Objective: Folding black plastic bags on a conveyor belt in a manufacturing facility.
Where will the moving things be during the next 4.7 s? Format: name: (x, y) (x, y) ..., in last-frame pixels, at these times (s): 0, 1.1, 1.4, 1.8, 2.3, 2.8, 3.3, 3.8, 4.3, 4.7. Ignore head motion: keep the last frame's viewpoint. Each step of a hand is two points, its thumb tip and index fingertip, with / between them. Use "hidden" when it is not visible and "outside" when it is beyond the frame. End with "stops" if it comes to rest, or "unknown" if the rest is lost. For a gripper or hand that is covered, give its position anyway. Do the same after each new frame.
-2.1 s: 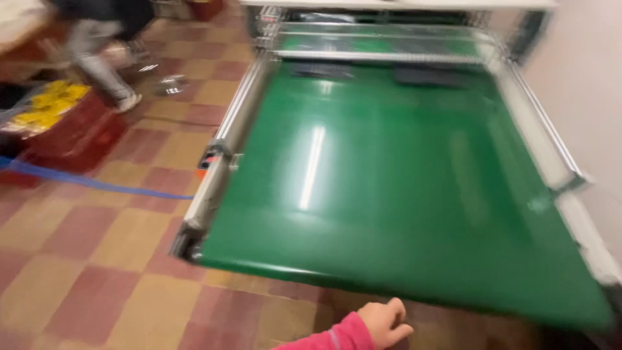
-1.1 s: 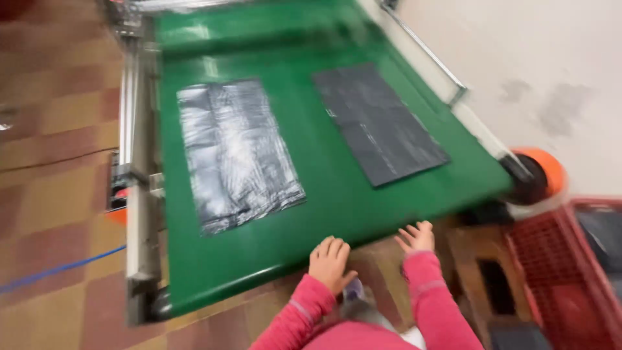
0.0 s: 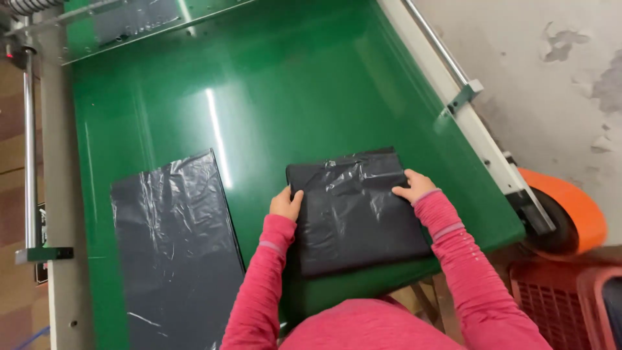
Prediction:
black plastic bag: (355, 212) (329, 278) (332, 279) (348, 261) (359, 245) (384, 254) stops
black plastic bag: (177, 255) (177, 255) (177, 255) (177, 255) (177, 255) (177, 255) (192, 280) (179, 283) outside (211, 286)
left hand: (301, 192)/(293, 192) (294, 251)/(284, 237) (344, 268)/(338, 239) (313, 295)/(310, 280) (334, 232)/(328, 237) outside outside outside outside (139, 286)/(127, 286)
right hand: (396, 186)/(405, 174) (385, 281)/(381, 271) (329, 263)/(336, 234) (337, 303)/(340, 266) (378, 256)/(371, 247) (343, 323)/(345, 313) (283, 321)/(282, 316) (270, 326)/(273, 316) outside/(291, 338) (249, 221)/(251, 219)

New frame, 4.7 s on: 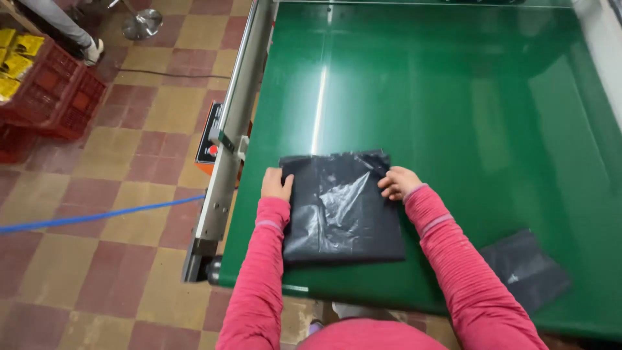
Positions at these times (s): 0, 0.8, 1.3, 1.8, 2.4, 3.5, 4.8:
black plastic bag: (527, 269) (527, 269) (527, 269) (527, 269) (527, 269) outside hidden
black plastic bag: (340, 207) (345, 188) (343, 213) (359, 213) (485, 246) outside hidden
left hand: (291, 179)/(283, 175) (282, 185)/(305, 187) (299, 252)/(301, 241) (335, 189)/(335, 200) (442, 225)/(437, 217) outside (423, 330)/(441, 309)
right hand: (388, 173)/(383, 176) (381, 215)/(377, 209) (370, 246)/(365, 228) (364, 237)/(362, 233) (474, 259)/(496, 260) outside (495, 327)/(489, 319)

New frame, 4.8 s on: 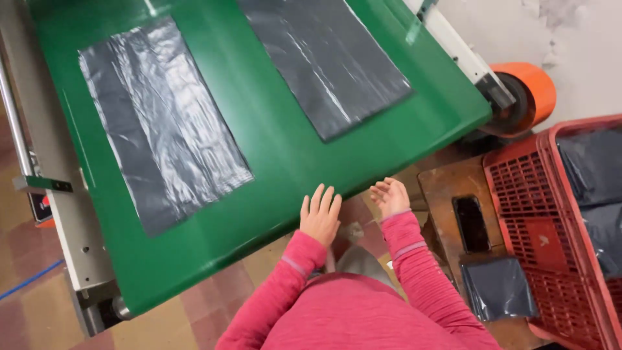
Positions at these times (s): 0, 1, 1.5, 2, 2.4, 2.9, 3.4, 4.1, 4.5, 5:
black plastic bag: (326, 53) (345, 81) (344, 73) (347, 93) (350, 96) (356, 122) (386, 120) stops
black plastic bag: (163, 124) (163, 124) (163, 124) (163, 124) (163, 124) (163, 124) (163, 124) (238, 209) (226, 194) (241, 183)
left hand: (338, 221)/(339, 196) (295, 77)/(288, 78) (318, 72)/(308, 70) (282, 110)/(297, 108) (317, 144)/(315, 139) (330, 115)/(331, 123) (333, 164)/(326, 170) (225, 311)/(226, 316) (154, 262)/(165, 251) (186, 181)/(172, 175)
right hand: (396, 182)/(391, 179) (378, 69)/(383, 57) (351, 61)/(350, 49) (388, 102)/(381, 96) (354, 133)/(346, 114) (373, 138)/(369, 137) (383, 180)/(386, 172) (330, 255)/(329, 247) (304, 165)/(294, 172) (246, 134)/(242, 111)

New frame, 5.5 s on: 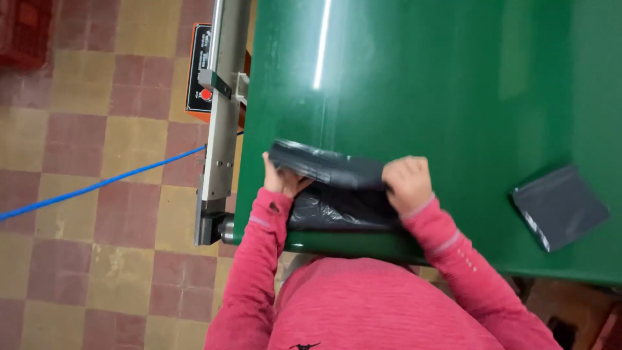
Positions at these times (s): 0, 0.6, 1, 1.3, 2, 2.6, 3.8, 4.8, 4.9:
black plastic bag: (560, 207) (560, 207) (560, 207) (560, 207) (520, 204) outside hidden hidden hidden
black plastic bag: (338, 187) (336, 221) (344, 201) (347, 209) (522, 212) (564, 336) hidden hidden hidden
left hand: (268, 153)/(303, 151) (297, 238)/(293, 233) (320, 166)/(316, 183) (326, 197)/(315, 187) (518, 190)/(502, 178) outside (407, 337)/(391, 330) (324, 292)/(318, 278) (346, 293)/(349, 273)
right hand: (389, 180)/(386, 176) (322, 261)/(319, 233) (350, 228)/(349, 219) (356, 219)/(355, 207) (550, 228)/(596, 231) outside outside (434, 260)/(436, 252) (453, 270)/(448, 257)

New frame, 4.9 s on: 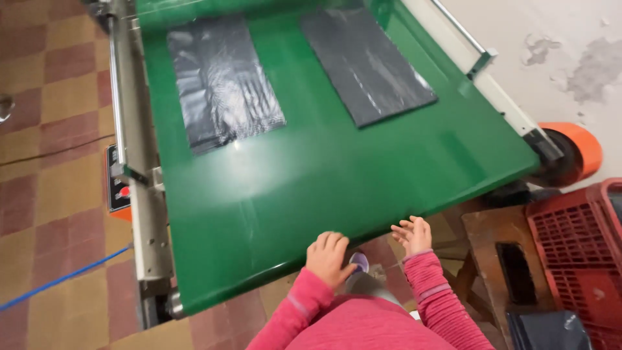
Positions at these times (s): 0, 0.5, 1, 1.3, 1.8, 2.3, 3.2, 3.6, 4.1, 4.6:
black plastic bag: (367, 64) (434, 103) (430, 80) (413, 96) (416, 81) (415, 99) (418, 155) (433, 153) stops
black plastic bag: (225, 83) (225, 83) (225, 83) (225, 83) (225, 83) (225, 83) (225, 83) (225, 83) (270, 193) (258, 185)
left hand: (354, 264)/(346, 241) (416, 213)/(422, 199) (374, 109)/(373, 115) (356, 114)/(347, 112) (384, 100)/(379, 106) (353, 127)/(354, 132) (401, 143)/(395, 143) (359, 218)/(358, 202) (271, 262)/(271, 258) (269, 276)/(264, 256)
right hand: (419, 217)/(413, 216) (457, 233)/(442, 226) (456, 130)/(462, 123) (428, 110)/(433, 107) (410, 99)/(411, 89) (442, 137)/(438, 131) (432, 173)/(425, 173) (447, 192)/(452, 184) (340, 227)/(351, 212) (334, 251)/(321, 224)

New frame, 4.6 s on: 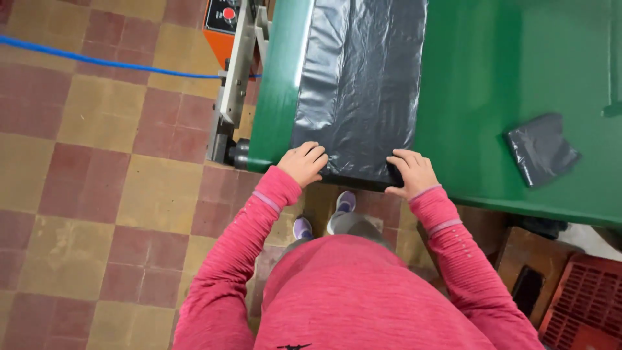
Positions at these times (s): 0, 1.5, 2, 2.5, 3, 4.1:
black plastic bag: (362, 83) (369, 114) (365, 117) (375, 141) (372, 133) (470, 136)
left hand: (318, 178)/(324, 158) (350, 42)/(367, 54) (354, 105)/(346, 74) (377, 108)/(374, 118) (396, 101)/(389, 88) (547, 132)/(529, 111)
right hand: (388, 189)/(393, 158) (440, 48)/(443, 34) (436, 120)/(435, 110) (373, 162)/(369, 146) (405, 139)/(399, 135) (571, 165)/(602, 166)

